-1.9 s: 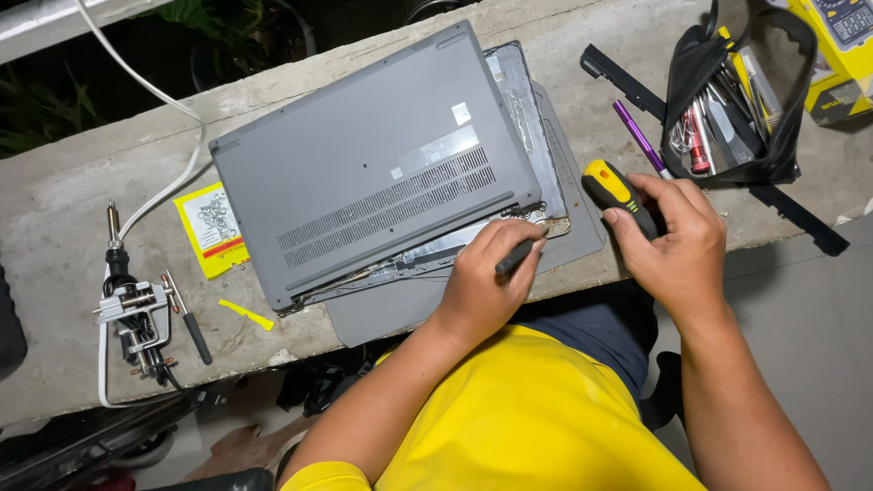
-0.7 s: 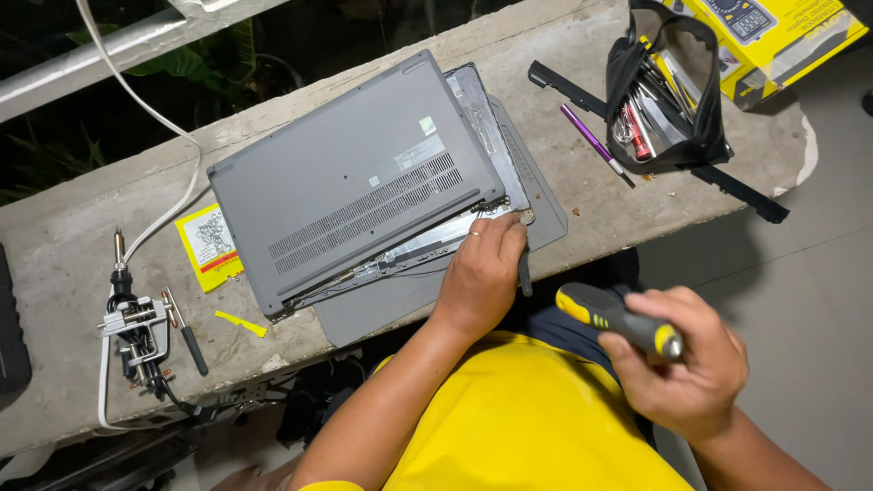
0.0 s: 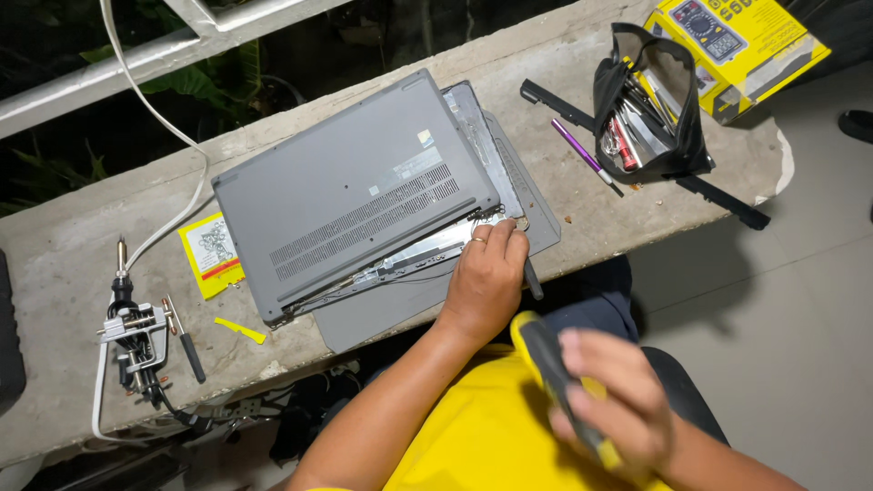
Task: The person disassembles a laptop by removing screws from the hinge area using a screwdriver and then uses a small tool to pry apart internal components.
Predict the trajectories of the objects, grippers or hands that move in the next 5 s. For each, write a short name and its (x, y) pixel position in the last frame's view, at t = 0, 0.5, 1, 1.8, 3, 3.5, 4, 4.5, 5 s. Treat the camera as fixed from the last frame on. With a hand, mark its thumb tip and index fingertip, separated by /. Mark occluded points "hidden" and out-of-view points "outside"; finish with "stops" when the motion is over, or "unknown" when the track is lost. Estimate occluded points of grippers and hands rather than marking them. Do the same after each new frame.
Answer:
yellow and black screwdriver handle: (562, 386) (569, 392) (569, 403) (569, 367) (582, 318) (619, 348) (672, 394) (585, 295) (646, 351)
thin black-handled screwdriver: (531, 276) (528, 277) (528, 278) (527, 272) (534, 253) (537, 244) (536, 242) (534, 240) (537, 233)
left hand: (505, 251)/(517, 242) (504, 248)/(515, 240) (503, 251)/(516, 234) (503, 248)/(514, 237) (512, 241)/(521, 227) (512, 230)/(520, 224) (509, 237)/(518, 228) (511, 237)/(518, 233) (510, 224)/(518, 216)
right hand: (559, 417)/(577, 394) (567, 416)/(590, 396) (588, 457)/(605, 440) (558, 388)/(574, 371) (567, 332)/(580, 300) (585, 347)/(631, 336) (621, 402)/(674, 367) (571, 304)/(582, 275) (589, 346)/(635, 318)

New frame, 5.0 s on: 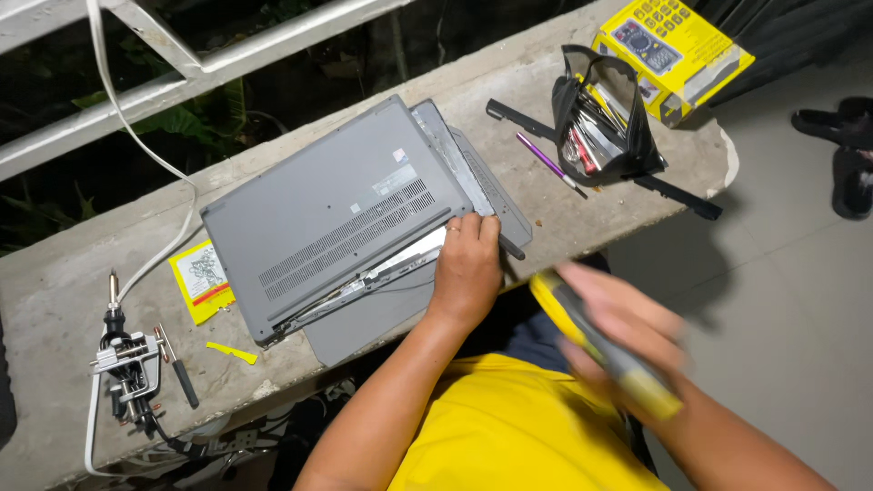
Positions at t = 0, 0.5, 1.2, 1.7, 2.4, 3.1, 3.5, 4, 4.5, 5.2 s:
yellow and black screwdriver handle: (600, 341) (551, 292) (535, 294) (578, 280) (565, 164) (539, 141) (553, 145) (546, 141) (533, 148) (512, 138)
thin black-handled screwdriver: (509, 245) (513, 253) (508, 261) (531, 251) (515, 173) (502, 164) (509, 164) (509, 162) (504, 169) (489, 171)
left hand: (483, 240)/(490, 231) (487, 237)/(491, 236) (478, 239)/(471, 224) (478, 243)/(472, 218) (473, 242)/(472, 229) (468, 236)/(466, 222) (466, 232)/(462, 220) (463, 231)/(460, 226) stops
right hand: (551, 341)/(587, 312) (507, 291)/(524, 248) (519, 280)/(513, 265) (547, 268)/(545, 255) (527, 155)/(526, 148) (504, 145)/(499, 128) (516, 147)/(510, 131) (509, 141)/(506, 129) (502, 146)/(496, 136) (484, 147)/(480, 141)

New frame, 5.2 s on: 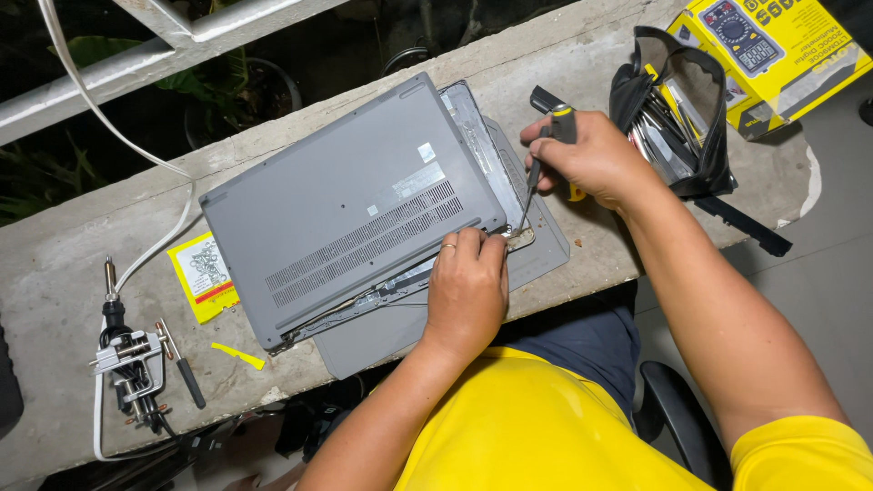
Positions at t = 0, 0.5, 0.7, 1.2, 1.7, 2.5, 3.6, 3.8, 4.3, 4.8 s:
yellow and black screwdriver handle: (566, 139) (563, 148) (581, 131) (554, 131) (543, 133) (539, 134) outside (537, 22) outside (542, 3)
thin black-handled screwdriver: (533, 176) (530, 183) (541, 165) (523, 170) (512, 171) (512, 172) (513, 171) stops
left hand: (497, 250)/(497, 246) (511, 247)/(509, 242) (513, 253)/(512, 246) (512, 267)/(516, 254) (510, 199)/(505, 180) (521, 196)/(510, 178) (519, 207)/(506, 208) (528, 213)/(513, 208) stops
right hand: (532, 148)/(526, 137) (527, 159)/(518, 145) (541, 139)/(535, 117) (522, 148)/(514, 123) (509, 149)/(498, 122) (509, 148)/(499, 123) outside (527, 12)/outside outside (531, 1)/outside

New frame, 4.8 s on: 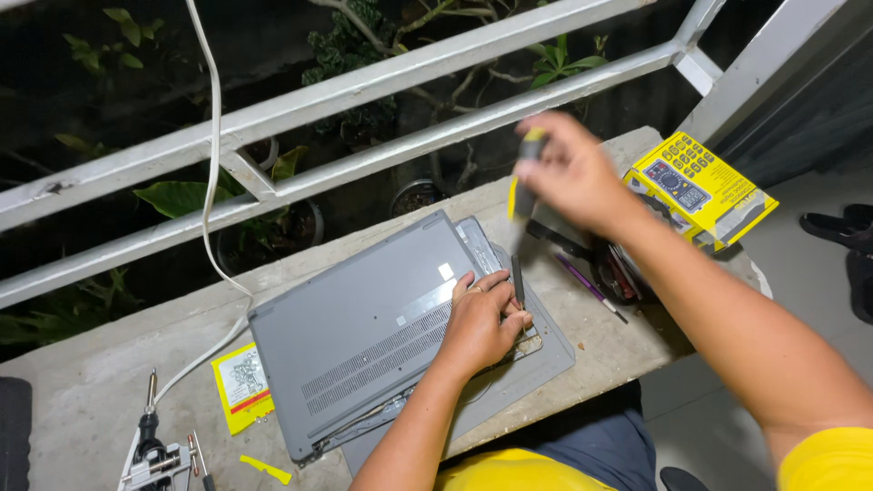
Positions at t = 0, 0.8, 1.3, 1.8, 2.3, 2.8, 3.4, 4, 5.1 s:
yellow and black screwdriver handle: (525, 173) (514, 236) (536, 145) (512, 209) (520, 181) (522, 177) (523, 214) (520, 226) (540, 151)
right hand: (518, 172)/(522, 124) (504, 236)/(490, 192) (530, 140)/(543, 95) (504, 209)/(492, 166) (520, 184)/(518, 143) (507, 179)/(512, 129) (518, 213)/(513, 161) (514, 224)/(509, 180) (534, 152)/(547, 103)

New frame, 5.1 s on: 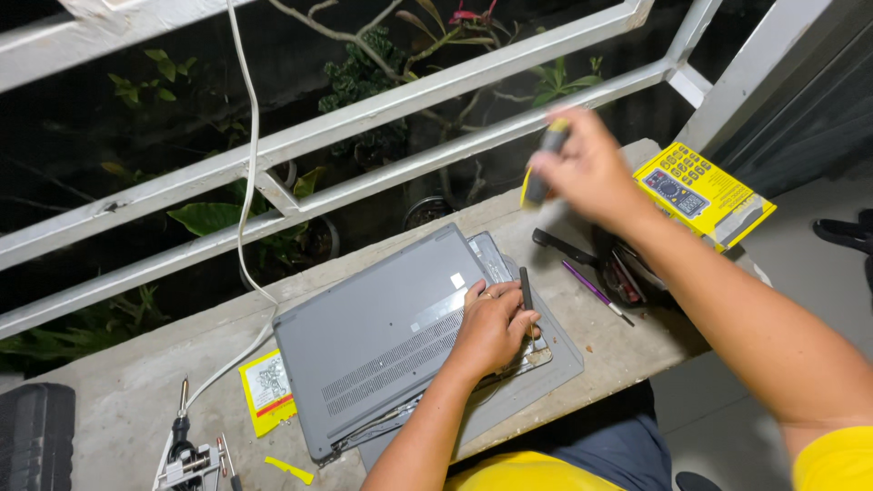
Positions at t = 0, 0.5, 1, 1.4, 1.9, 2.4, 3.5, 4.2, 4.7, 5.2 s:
yellow and black screwdriver handle: (543, 164) (520, 249) (548, 149) (539, 184) (533, 221) (523, 200) (542, 167) (542, 168) (528, 205) (524, 247)
right hand: (537, 164)/(547, 120) (506, 251)/(494, 209) (537, 142)/(559, 97) (531, 182)/(542, 132) (530, 221)/(530, 172) (511, 203)/(511, 152) (534, 166)/(544, 120) (532, 172)/(549, 128) (514, 217)/(516, 168) (507, 249)/(500, 218)

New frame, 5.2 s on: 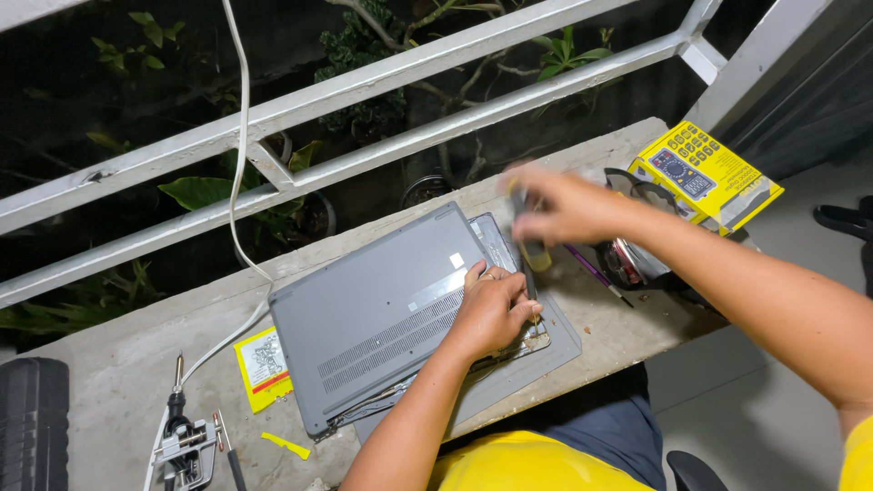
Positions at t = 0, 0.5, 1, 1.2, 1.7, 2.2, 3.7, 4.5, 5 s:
yellow and black screwdriver handle: (528, 225) (531, 177) (565, 228) (552, 261) (551, 267) (549, 277) stops
thin black-handled screwdriver: (529, 282) (531, 281) (517, 273) (517, 273) (530, 266) (581, 280) (563, 345) stops
left hand: (539, 309)/(528, 304) (540, 312)/(528, 306) (535, 300)/(524, 294) (532, 299)/(523, 292) (533, 297)/(528, 278) (558, 310)/(564, 291) (522, 326)/(517, 324) stops
right hand: (510, 227)/(504, 195) (521, 174)/(525, 124) (549, 232)/(554, 178) (539, 274)/(548, 231) (542, 281)/(551, 250) (569, 283)/(569, 268) (582, 357)/(566, 348) (572, 357)/(559, 350) (571, 357)/(556, 349)

